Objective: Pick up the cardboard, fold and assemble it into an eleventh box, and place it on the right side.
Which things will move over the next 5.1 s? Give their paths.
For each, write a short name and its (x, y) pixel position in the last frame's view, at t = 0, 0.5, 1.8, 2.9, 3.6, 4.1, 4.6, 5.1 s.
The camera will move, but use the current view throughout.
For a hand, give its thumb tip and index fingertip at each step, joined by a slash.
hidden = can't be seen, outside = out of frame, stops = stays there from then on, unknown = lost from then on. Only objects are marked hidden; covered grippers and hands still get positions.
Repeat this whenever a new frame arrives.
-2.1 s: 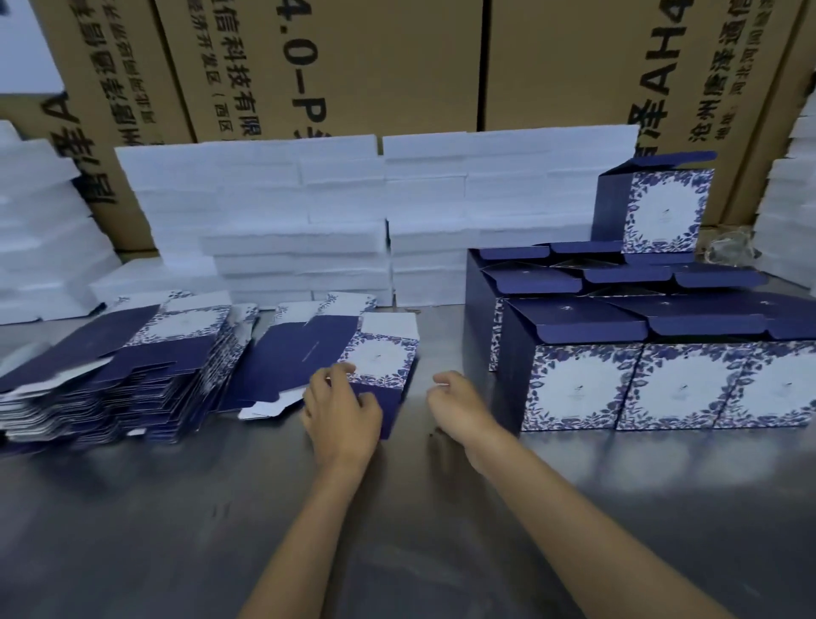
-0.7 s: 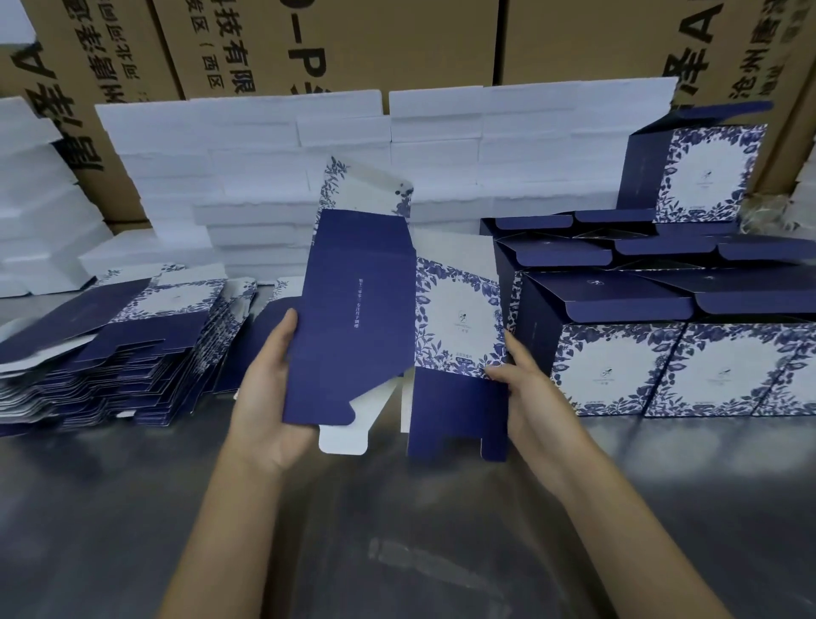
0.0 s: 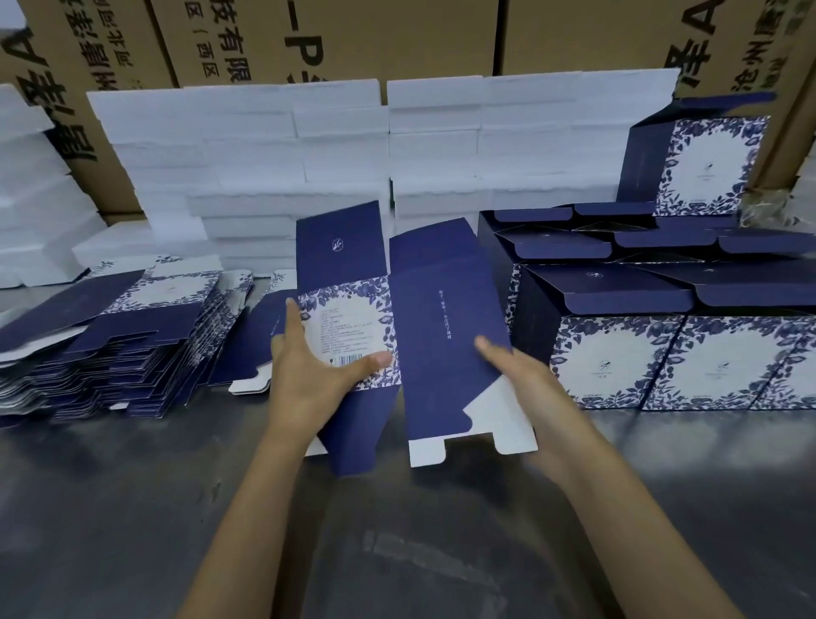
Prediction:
navy floral cardboard box: (395, 332) (394, 336) (399, 347) (412, 336) (410, 341) (411, 345) stops
left hand: (392, 354)/(293, 297) (332, 339)/(332, 324) (339, 325)/(312, 310) (405, 360)/(395, 311) (393, 360)/(399, 322) (388, 360)/(401, 325) (397, 366)/(406, 328) (399, 365)/(406, 326)
right hand: (476, 337)/(452, 342) (477, 352)/(463, 342) (482, 347)/(468, 335) (435, 386)/(456, 330) (451, 402)/(476, 412) (448, 385)/(483, 404) (451, 366)/(490, 392) (464, 336)/(483, 343)

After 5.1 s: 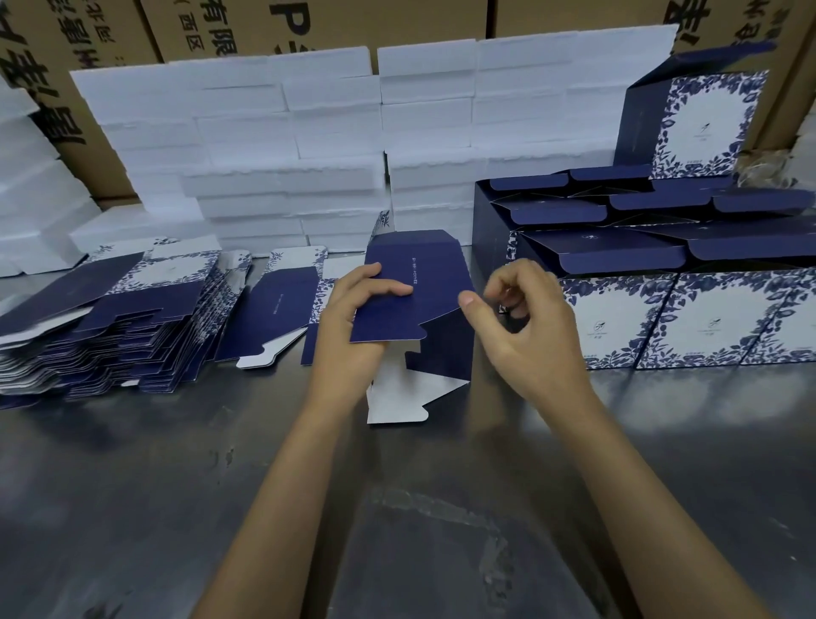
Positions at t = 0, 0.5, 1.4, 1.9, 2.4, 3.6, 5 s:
navy floral cardboard box: (416, 314) (428, 312) (439, 319) (440, 320) (440, 316) (407, 317) (435, 324)
left hand: (403, 329)/(408, 290) (431, 368)/(421, 272) (441, 313)/(439, 296) (433, 312)/(433, 294) (420, 310)/(421, 291) (430, 394)/(426, 424) (437, 316)/(437, 297)
right hand: (466, 297)/(484, 304) (451, 314)/(454, 282) (447, 313)/(445, 293) (455, 313)/(451, 293) (465, 311)/(459, 295) (441, 313)/(452, 266) (448, 320)/(449, 304)

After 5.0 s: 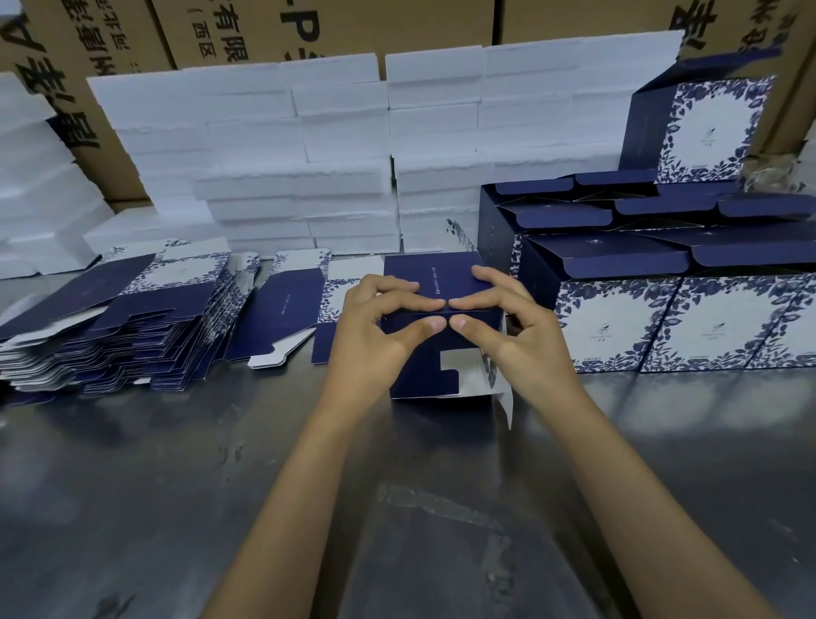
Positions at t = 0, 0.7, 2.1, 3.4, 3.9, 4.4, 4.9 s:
navy floral cardboard box: (439, 327) (441, 326) (445, 309) (447, 314) (434, 295) (457, 339) (457, 348)
left hand: (441, 319)/(441, 300) (413, 323)/(422, 301) (442, 347)/(430, 272) (392, 295)/(392, 308) (348, 262)/(348, 258) (414, 310)/(406, 275) (394, 303)/(418, 296)
right hand: (452, 322)/(453, 307) (470, 318)/(463, 299) (452, 356)/(476, 285) (497, 285)/(490, 294) (502, 312)/(489, 285) (485, 287)/(494, 249) (474, 332)/(498, 264)

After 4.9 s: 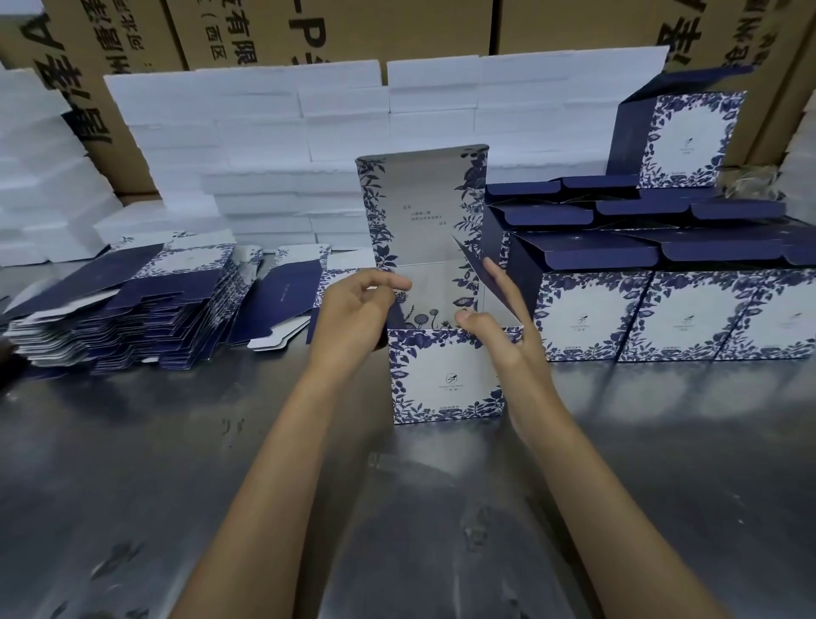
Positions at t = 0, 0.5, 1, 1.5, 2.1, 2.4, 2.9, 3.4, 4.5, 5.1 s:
navy floral cardboard box: (444, 332) (447, 335) (447, 336) (450, 332) (445, 335) (443, 339) (444, 342) (444, 341) (457, 376) (462, 376)
left hand: (388, 291)/(410, 285) (388, 281)/(405, 282) (389, 286)/(403, 275) (392, 283)/(410, 269) (386, 289)/(402, 272) (389, 289)/(404, 273) (389, 292)/(404, 276) (392, 291)/(373, 252) (436, 271)/(427, 294) (427, 269)/(413, 298)
right hand: (458, 315)/(481, 255) (469, 317)/(480, 260) (504, 275)/(476, 264) (475, 308)/(535, 317) (478, 298)/(533, 310) (476, 288)/(520, 303) (467, 277)/(504, 298) (477, 273)/(477, 238) (454, 278)/(456, 295) (479, 281)/(479, 286)

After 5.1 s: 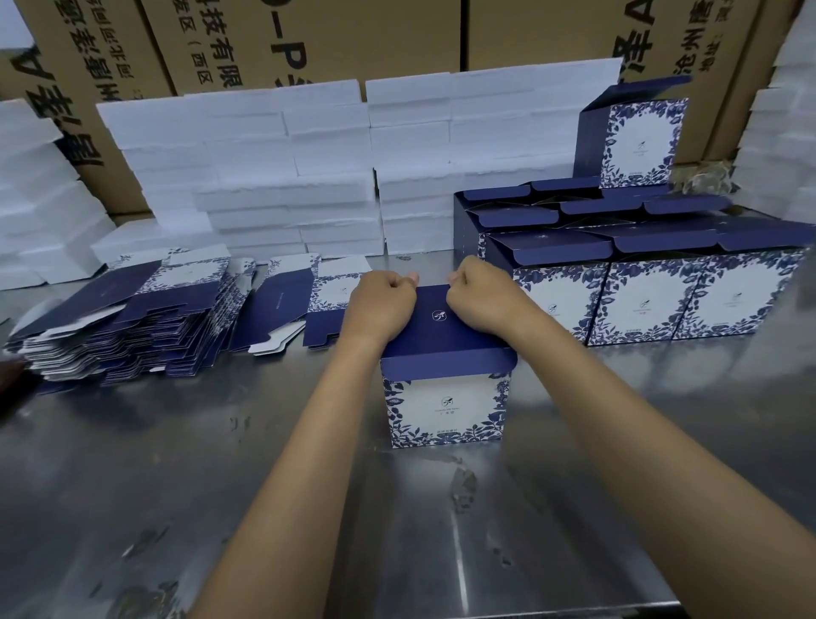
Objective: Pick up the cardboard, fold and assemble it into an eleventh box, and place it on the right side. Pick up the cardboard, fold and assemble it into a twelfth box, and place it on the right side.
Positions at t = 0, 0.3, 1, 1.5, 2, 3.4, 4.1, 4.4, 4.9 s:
navy floral cardboard box: (446, 365) (446, 368) (441, 366) (439, 360) (449, 358) (486, 170) (652, 187) (658, 182) (675, 164)
left hand: (410, 271)/(398, 297) (397, 273)/(394, 303) (429, 306)/(427, 312) (439, 363)/(440, 343) (438, 361)/(442, 342) (492, 131)/(486, 106) (670, 142)/(678, 111) (649, 156)/(653, 106) (626, 159)/(642, 126)
right hand: (458, 280)/(458, 284) (466, 286)/(477, 276) (444, 294)/(446, 303) (450, 365)/(443, 340) (466, 361)/(459, 331) (567, 168)/(574, 135) (704, 180)/(743, 135) (711, 179)/(739, 150) (645, 165)/(674, 109)

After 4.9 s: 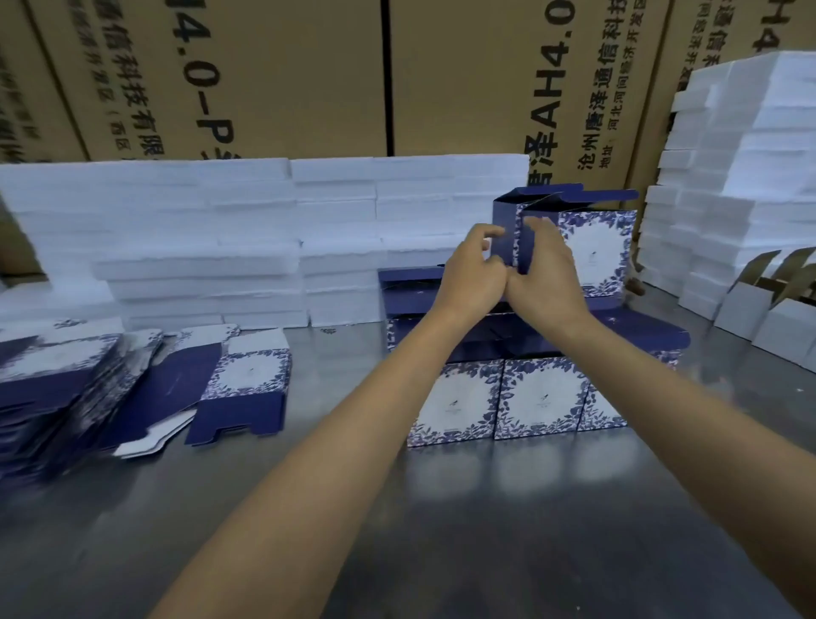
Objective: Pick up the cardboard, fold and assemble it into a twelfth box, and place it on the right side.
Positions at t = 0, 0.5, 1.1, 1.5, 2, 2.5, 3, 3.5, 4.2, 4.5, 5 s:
navy floral cardboard box: (210, 376) (210, 376) (188, 397) (163, 397) (232, 359) (249, 396) (256, 404) (259, 396) (256, 428) (260, 453) (252, 432)
left hand: (488, 263)/(502, 232) (248, 380)/(261, 354) (199, 429)/(185, 412) (166, 422)/(161, 411) (117, 403)/(127, 394) (138, 398)/(173, 387) (210, 412)/(180, 380) (171, 411)/(190, 410) (143, 392)/(175, 402) (155, 396)/(179, 427) (129, 396)/(166, 421)
right hand: (507, 268)/(529, 217) (294, 387)/(304, 347) (256, 405)/(257, 413) (218, 405)/(221, 405) (298, 385)/(292, 391) (306, 426)/(321, 386) (310, 398)/(275, 401) (316, 415)/(309, 403) (325, 419)/(310, 411) (326, 403)/(309, 425) (326, 413)/(305, 424)

